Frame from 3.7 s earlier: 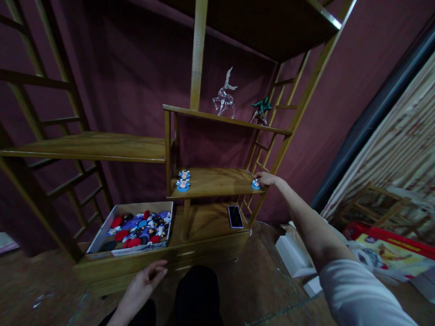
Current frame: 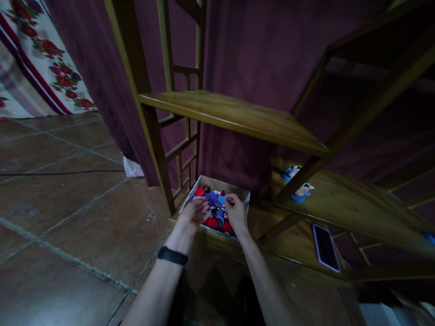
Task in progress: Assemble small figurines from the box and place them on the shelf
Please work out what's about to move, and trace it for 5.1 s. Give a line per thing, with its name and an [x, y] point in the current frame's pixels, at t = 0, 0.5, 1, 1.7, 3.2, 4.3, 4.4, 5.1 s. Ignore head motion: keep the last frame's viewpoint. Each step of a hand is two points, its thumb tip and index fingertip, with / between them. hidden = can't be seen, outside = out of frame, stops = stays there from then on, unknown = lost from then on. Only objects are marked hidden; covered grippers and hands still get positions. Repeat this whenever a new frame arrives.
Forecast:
round blue figurine base: [222, 199] [195, 201] [191, 197] [195, 196] [193, 195] [208, 198] [211, 198] [218, 205]
left hand: [204, 201]/[204, 199] [199, 202]/[197, 195] [193, 197]/[193, 192] [190, 194]/[192, 190] [190, 194]/[192, 190] [205, 196]/[206, 193] [207, 197]/[208, 194] [217, 201]/[218, 199]
right hand: [227, 201]/[224, 198] [241, 207]/[236, 202] [244, 209]/[239, 206] [235, 213]/[235, 209] [231, 214]/[225, 205] [236, 213]/[232, 208] [234, 210]/[232, 206] [225, 202]/[225, 198]

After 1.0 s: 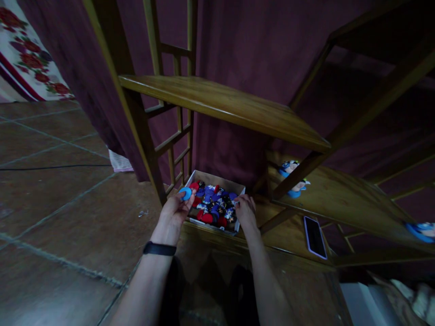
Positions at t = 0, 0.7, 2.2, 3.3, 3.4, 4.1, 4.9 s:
round blue figurine base: [185, 194] [189, 192] [186, 191] [203, 194] [205, 194] [212, 201] [213, 201]
left hand: [187, 194]/[186, 189] [183, 190]/[185, 186] [184, 190]/[185, 186] [199, 192]/[200, 189] [201, 193]/[202, 190] [212, 197]/[212, 195] [213, 194]/[213, 198]
right hand: [239, 204]/[234, 201] [230, 208]/[230, 204] [226, 209]/[220, 200] [231, 208]/[227, 203] [229, 206]/[227, 202] [220, 198]/[221, 194] [221, 198]/[222, 194]

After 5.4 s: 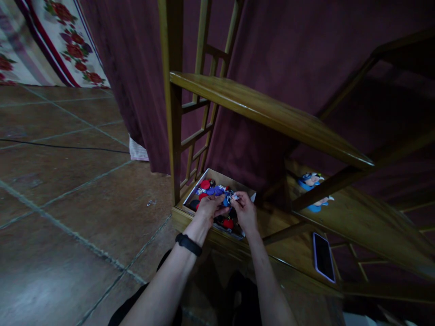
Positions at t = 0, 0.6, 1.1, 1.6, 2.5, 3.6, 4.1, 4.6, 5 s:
round blue figurine base: [226, 201] [226, 204] [231, 203] [232, 202] [228, 207] [229, 207] [237, 197] [236, 197] [238, 200]
small white and blue cartoon figure: [233, 197] [230, 198] [232, 198] [234, 196] [229, 198] [232, 202] [238, 204] [235, 206] [236, 210]
left hand: [227, 196]/[225, 198] [228, 199]/[225, 200] [230, 201]/[229, 197] [232, 197]/[230, 195] [227, 202]/[225, 199] [234, 206]/[229, 201] [237, 204]/[237, 196] [236, 200]/[235, 194] [239, 204]/[238, 198]
right hand: [233, 201]/[233, 196] [232, 202]/[231, 193] [235, 204]/[234, 197] [236, 201]/[236, 196] [235, 204]/[232, 202] [233, 207]/[234, 202] [239, 205]/[240, 197] [240, 207]/[239, 199] [243, 206]/[240, 198]

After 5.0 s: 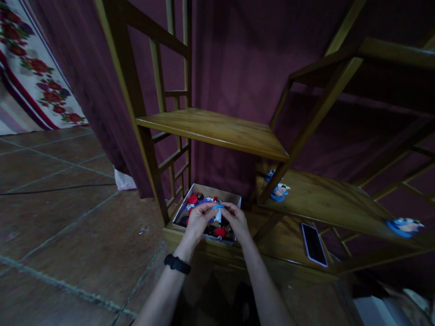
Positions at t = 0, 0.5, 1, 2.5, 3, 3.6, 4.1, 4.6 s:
round blue figurine base: [218, 207] [219, 211] [214, 217] [215, 218] [216, 219] [216, 217] [215, 217] [219, 217]

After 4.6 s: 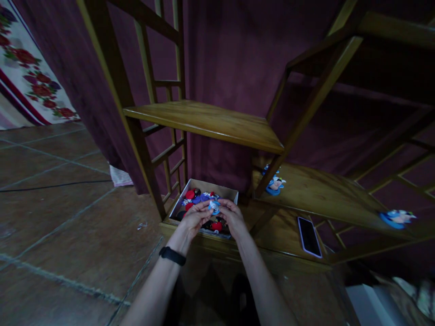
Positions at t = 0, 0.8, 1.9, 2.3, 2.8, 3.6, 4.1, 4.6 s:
round blue figurine base: [215, 211] [214, 207] [214, 218] [226, 231] [248, 243] [242, 241] [236, 243] [235, 242]
small white and blue cartoon figure: [213, 205] [220, 206] [217, 210] [230, 224] [254, 236] [243, 232] [236, 235] [234, 233]
left hand: [214, 212]/[213, 202] [214, 207]/[212, 202] [215, 212]/[213, 208] [226, 228]/[225, 221] [247, 243]/[246, 233] [242, 239]/[242, 231] [238, 245]/[235, 234] [232, 237]/[232, 233]
right hand: [219, 207]/[218, 202] [216, 208]/[216, 203] [218, 215]/[217, 208] [229, 230]/[228, 221] [248, 240]/[250, 231] [246, 240]/[245, 234] [239, 243]/[239, 236] [242, 240]/[240, 237]

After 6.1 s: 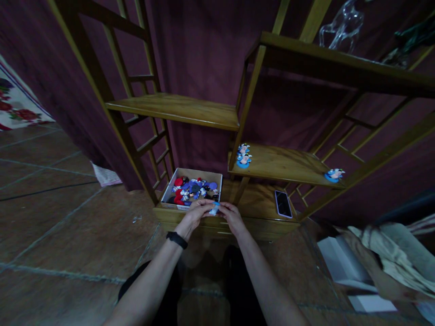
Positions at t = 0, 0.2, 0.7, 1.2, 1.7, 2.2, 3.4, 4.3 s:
round blue figurine base: [216, 206] [216, 206] [217, 210] [217, 209] [219, 210] [220, 214] [319, 163] [319, 163]
small white and blue cartoon figure: [213, 212] [213, 212] [217, 203] [217, 203] [219, 203] [225, 210] [324, 156] [323, 157]
left hand: [215, 205]/[215, 203] [216, 206]/[215, 204] [215, 205]/[217, 202] [218, 208]/[218, 204] [218, 210]/[218, 204] [222, 218]/[223, 211] [225, 204]/[224, 201] [221, 202]/[220, 200]
right hand: [220, 206]/[217, 205] [220, 207]/[217, 206] [222, 205]/[222, 204] [221, 207]/[219, 206] [224, 207]/[222, 203] [223, 214]/[223, 208] [323, 162]/[321, 157] [321, 162]/[318, 160]

